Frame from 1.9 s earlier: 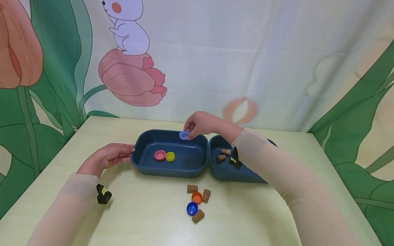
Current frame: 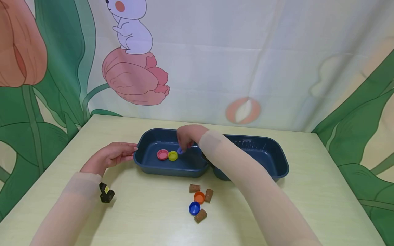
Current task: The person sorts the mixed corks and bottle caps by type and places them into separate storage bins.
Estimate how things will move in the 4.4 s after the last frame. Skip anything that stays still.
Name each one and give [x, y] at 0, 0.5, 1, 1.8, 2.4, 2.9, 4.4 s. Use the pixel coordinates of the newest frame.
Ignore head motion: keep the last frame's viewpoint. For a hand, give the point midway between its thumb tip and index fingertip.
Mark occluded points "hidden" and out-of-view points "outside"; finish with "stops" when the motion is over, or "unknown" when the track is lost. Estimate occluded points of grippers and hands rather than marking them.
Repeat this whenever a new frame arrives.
right hand: [180, 148] [181, 151] [178, 152] [178, 153] [178, 149] [177, 134] [206, 164]

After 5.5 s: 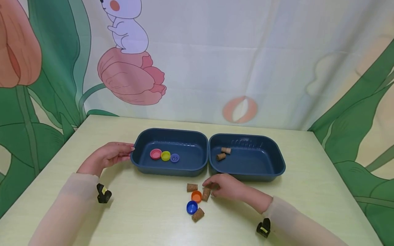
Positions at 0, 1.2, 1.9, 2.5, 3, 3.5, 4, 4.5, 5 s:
brown cork: [206, 194] [209, 196] [229, 197] [242, 192] [252, 181] [259, 160] [256, 145] [254, 141] [253, 145]
right hand: [203, 182] [206, 186] [223, 188] [234, 183] [243, 173] [249, 156] [247, 142] [245, 137] [242, 141]

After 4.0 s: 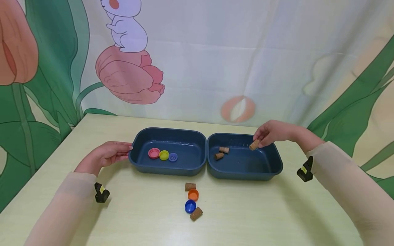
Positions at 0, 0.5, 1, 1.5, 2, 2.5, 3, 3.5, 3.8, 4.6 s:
brown cork: [254, 145] [252, 140] [251, 145] [249, 150] [249, 153] stops
right hand: [245, 141] [243, 137] [241, 140] [239, 146] [239, 149] [239, 152] [239, 153] [240, 152] [240, 150] [240, 133]

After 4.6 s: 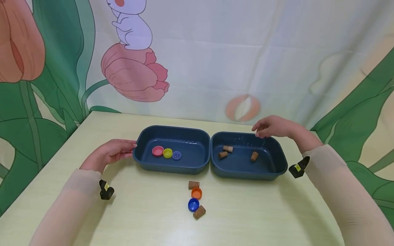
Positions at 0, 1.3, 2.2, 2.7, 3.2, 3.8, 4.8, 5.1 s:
brown cork: [199, 212] [199, 212] [199, 212] [200, 211] [201, 210] [221, 178] [249, 147] [251, 145]
right hand: [244, 132] [216, 182] [199, 199] [199, 199] [202, 197] [218, 170] [240, 141] [242, 139]

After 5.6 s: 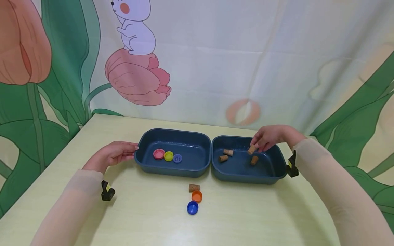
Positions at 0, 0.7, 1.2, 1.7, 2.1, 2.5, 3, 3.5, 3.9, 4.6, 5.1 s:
brown cork: [253, 149] [256, 151] [260, 155] [263, 160] stops
right hand: [243, 144] [245, 146] [250, 149] [251, 156] [250, 156] [251, 154] [250, 157] [252, 153] [256, 145] [245, 148] [235, 161]

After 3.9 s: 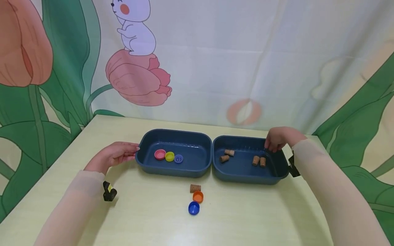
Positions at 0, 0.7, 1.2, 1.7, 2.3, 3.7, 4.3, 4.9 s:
dark blue bottle cap: [194, 208] [194, 208] [194, 208] [194, 208] [194, 208] [195, 208] [202, 194] [205, 169]
right hand: [258, 145] [246, 148] [236, 161] [216, 182] [194, 199] [191, 199] [197, 188] [200, 166]

